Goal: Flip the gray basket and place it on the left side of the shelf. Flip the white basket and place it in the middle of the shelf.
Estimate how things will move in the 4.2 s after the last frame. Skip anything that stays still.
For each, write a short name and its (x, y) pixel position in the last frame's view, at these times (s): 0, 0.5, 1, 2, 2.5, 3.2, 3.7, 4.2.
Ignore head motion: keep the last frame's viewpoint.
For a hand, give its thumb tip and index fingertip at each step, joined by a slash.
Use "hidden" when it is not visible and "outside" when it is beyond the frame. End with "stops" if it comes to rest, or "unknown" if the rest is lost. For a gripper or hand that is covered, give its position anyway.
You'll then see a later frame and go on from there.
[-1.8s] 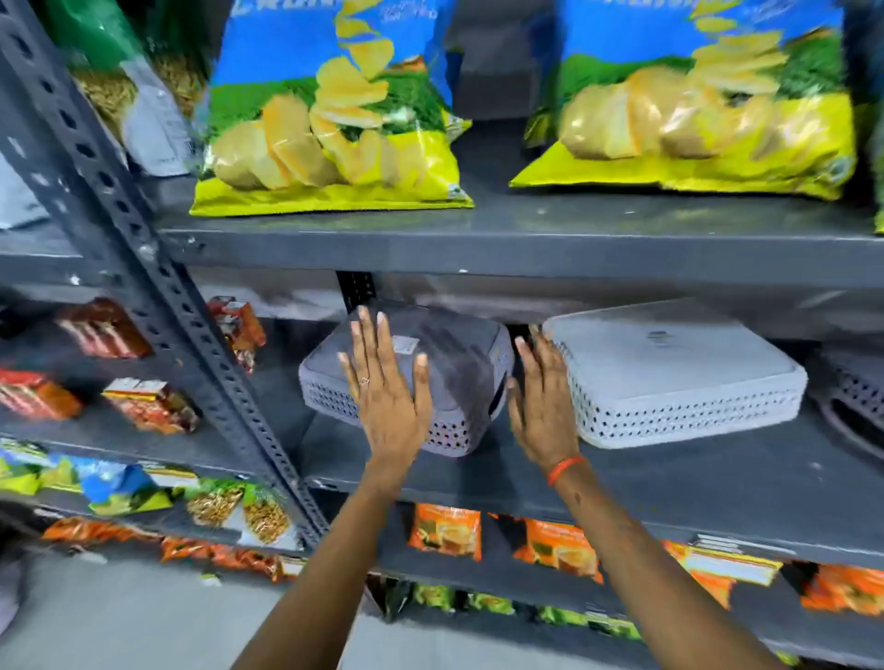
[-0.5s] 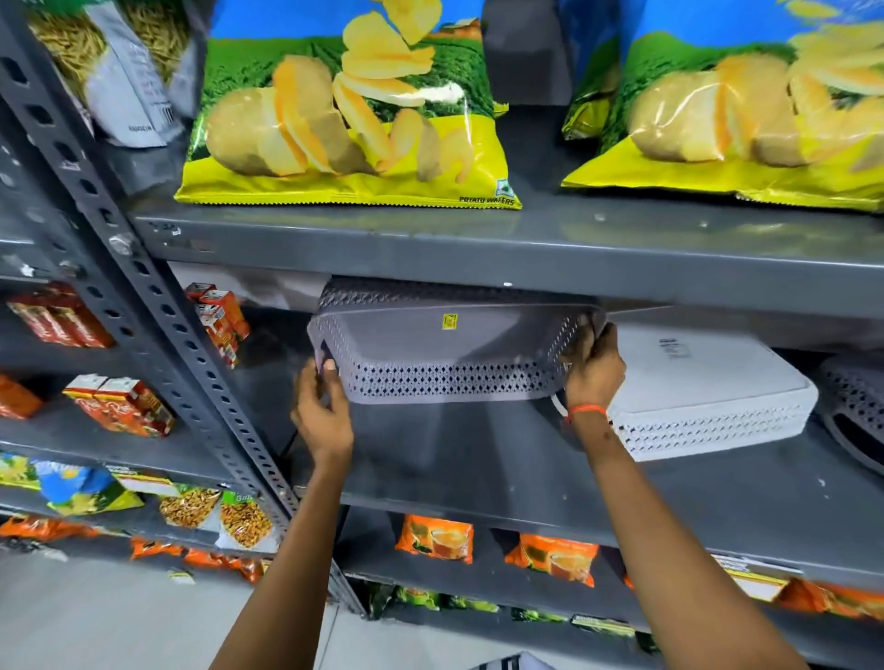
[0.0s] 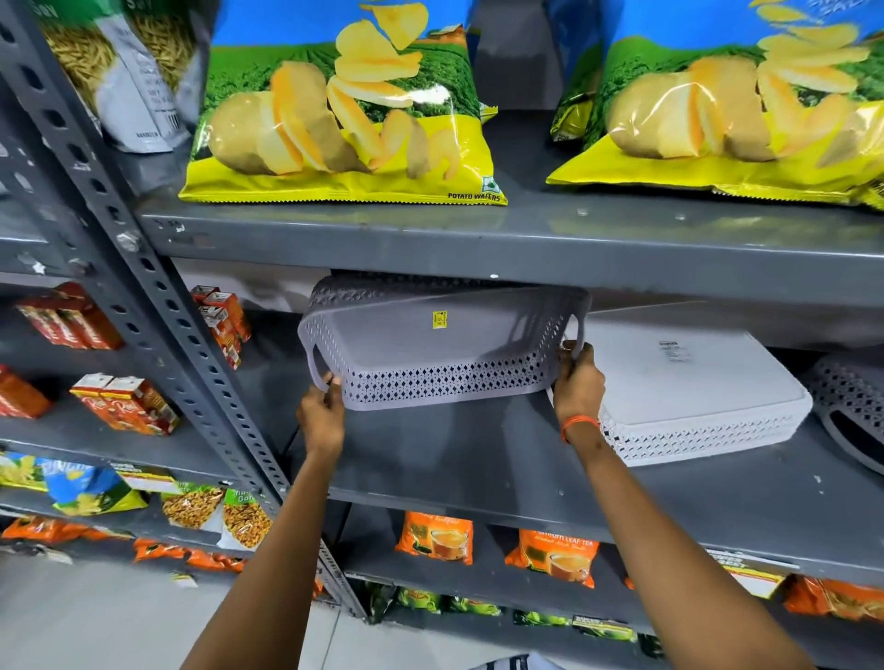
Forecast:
gray perforated plastic basket: (442, 343) (426, 373) (432, 376) (379, 374) stops
white perforated plastic basket: (687, 381) (687, 381) (687, 381) (679, 382) (720, 354) (684, 388) (689, 384) (686, 397)
left hand: (337, 378)/(337, 388) (322, 390)/(319, 410) (391, 433)/(385, 432) (581, 418)/(567, 393) (619, 383)/(610, 353) (586, 393)/(548, 379) (683, 454)/(657, 463) (649, 469)/(628, 468)
right hand: (572, 359)/(572, 356) (527, 379)/(536, 362) (504, 438)/(497, 424) (792, 440)/(813, 422) (836, 406)/(843, 386) (781, 429)/(765, 423) (766, 441)/(759, 430) (754, 467)/(747, 458)

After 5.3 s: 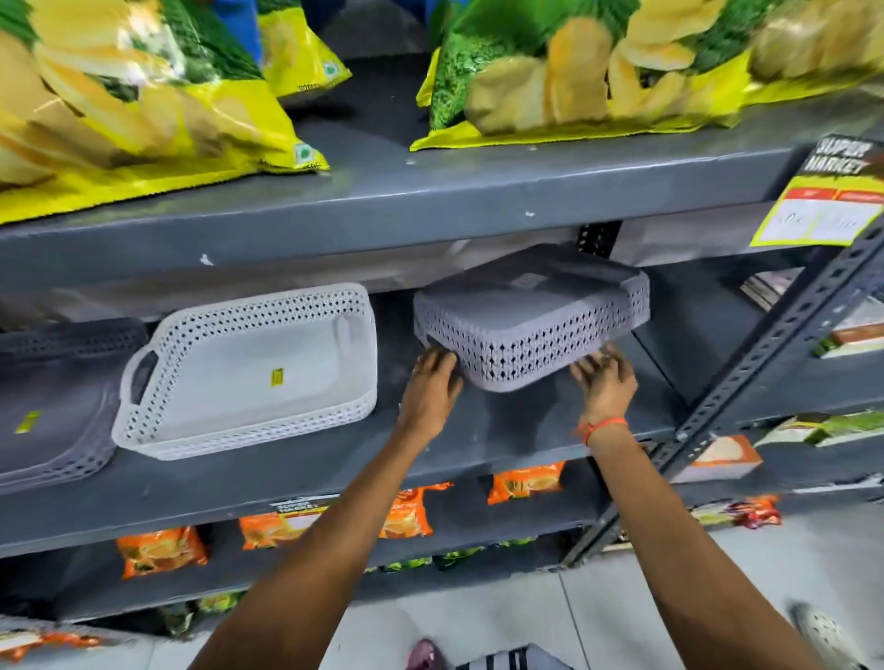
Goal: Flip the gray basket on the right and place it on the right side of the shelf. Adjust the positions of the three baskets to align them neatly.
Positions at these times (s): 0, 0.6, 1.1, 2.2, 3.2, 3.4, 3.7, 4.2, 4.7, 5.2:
gray perforated plastic basket: (53, 403) (53, 403) (53, 403) (53, 403) (53, 403) (53, 403) (62, 400) (100, 403) (106, 396) (90, 394)
white perforated plastic basket: (256, 370) (256, 370) (256, 370) (283, 377) (268, 375) (276, 375) (277, 374) (275, 374) (276, 375) (271, 383)
gray perforated plastic basket: (532, 314) (521, 322) (512, 320) (528, 335) stops
left hand: (456, 376)/(452, 361) (419, 311)/(419, 322) (485, 386)/(473, 386) (347, 429)/(358, 414) (283, 408)/(280, 376) (165, 438)/(136, 383) (36, 481)/(46, 458) (68, 474)/(94, 461) (70, 472)/(92, 463) (57, 495)/(87, 452)
right hand: (602, 357)/(600, 349) (548, 359)/(555, 363) (534, 372)/(545, 370) (492, 406)/(497, 400) (312, 393)/(328, 377) (217, 446)/(241, 416) (249, 486)/(220, 461) (255, 476)/(220, 453) (249, 467)/(220, 449) (231, 454)/(216, 431)

